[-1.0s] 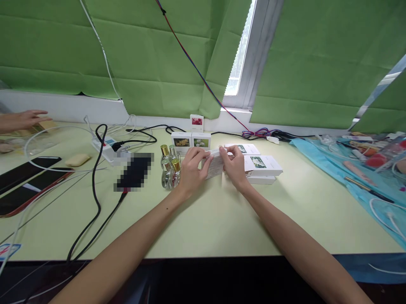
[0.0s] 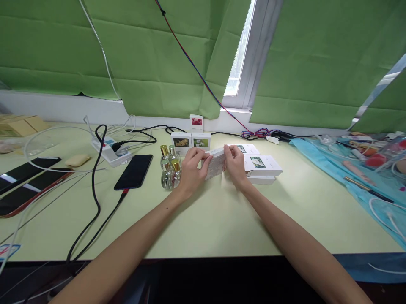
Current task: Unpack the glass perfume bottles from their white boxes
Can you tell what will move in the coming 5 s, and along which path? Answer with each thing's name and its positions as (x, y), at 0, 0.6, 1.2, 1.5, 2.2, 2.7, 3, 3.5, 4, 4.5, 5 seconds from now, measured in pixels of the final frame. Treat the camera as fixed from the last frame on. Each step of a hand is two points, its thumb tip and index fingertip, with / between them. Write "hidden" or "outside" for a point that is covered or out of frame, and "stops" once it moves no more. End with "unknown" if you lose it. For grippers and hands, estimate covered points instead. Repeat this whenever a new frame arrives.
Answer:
right hand: (224, 143)/(226, 154) (223, 144)/(225, 154) (219, 147)/(223, 155) (220, 146)/(224, 156) (222, 145)/(226, 154) (223, 147)/(222, 149) (223, 147)/(217, 151) stops

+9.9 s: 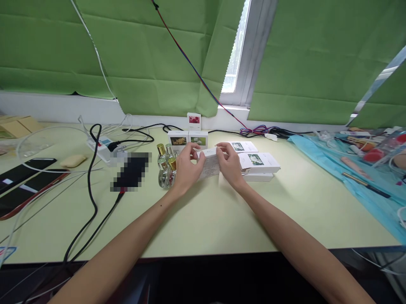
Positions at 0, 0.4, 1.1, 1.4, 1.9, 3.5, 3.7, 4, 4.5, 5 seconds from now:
white perfume box with flower picture: (209, 163) (207, 163) (207, 158) (209, 158) (206, 158) (185, 149) stops
left hand: (202, 154)/(201, 151) (206, 154)/(205, 152) (200, 151)/(203, 147) (202, 153)/(204, 151) (200, 151)/(197, 151) (212, 166)/(214, 156) (213, 167)/(214, 156) (214, 167)/(217, 159) (186, 142)/(189, 140) (172, 143)/(173, 146)
right hand: (218, 148)/(216, 148) (215, 146)/(215, 147) (203, 159)/(208, 148) (206, 157)/(210, 150) (208, 160)/(212, 146) unknown

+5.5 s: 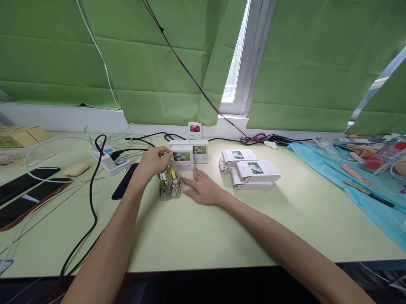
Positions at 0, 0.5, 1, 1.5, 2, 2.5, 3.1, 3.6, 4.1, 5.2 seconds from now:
pink perfume bottle with gold cap: (176, 184) (176, 184) (176, 184) (176, 184) (176, 184) (176, 184) (176, 184) (182, 181) (206, 164) (201, 167)
left hand: (172, 154)/(173, 157) (173, 154)/(173, 158) (175, 154)/(175, 157) (177, 154)/(177, 156) (174, 151)/(174, 155) (189, 153)/(187, 164) (240, 202)/(228, 214) (238, 201)/(230, 212) (220, 178)/(222, 176) (205, 168)/(199, 162)
right hand: (183, 192)/(180, 178) (181, 191)/(181, 174) (182, 187)/(183, 173) (183, 186)/(185, 172) (191, 179)/(187, 169) (193, 179)/(187, 173) (173, 199)/(171, 173) (179, 194)/(180, 171) (206, 170)/(206, 163) (210, 172)/(209, 168)

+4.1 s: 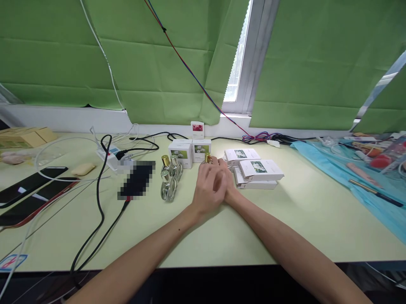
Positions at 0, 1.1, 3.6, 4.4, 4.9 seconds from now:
pink perfume bottle with gold cap: (209, 163) (205, 166) (197, 164) stops
left hand: (223, 176)/(225, 175) (208, 167)/(202, 161) (224, 179)/(229, 178) stops
right hand: (209, 169)/(209, 162) (213, 171)/(212, 167) (204, 177)/(198, 165) (182, 181)/(170, 165) (189, 172)/(178, 167)

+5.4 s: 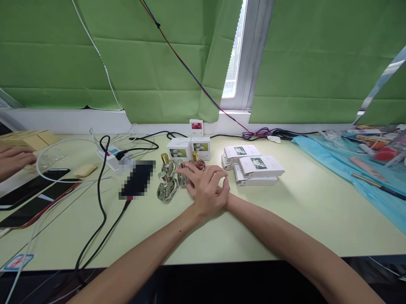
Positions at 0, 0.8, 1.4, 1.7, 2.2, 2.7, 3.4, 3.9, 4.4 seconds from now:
clear perfume bottle with silver cap: (182, 176) (199, 171) (213, 168) stops
white perfume box with green picture: (261, 165) (261, 165) (261, 165) (261, 165) (261, 165) (262, 166) (263, 166) (253, 169) (247, 168)
left hand: (225, 178)/(230, 177) (215, 171)/(218, 169) (208, 162)/(209, 160) (211, 163)/(211, 157) (217, 172)/(212, 157) (217, 175)/(212, 157) (216, 175)/(212, 158) (215, 171)/(211, 156) (214, 169)/(214, 163)

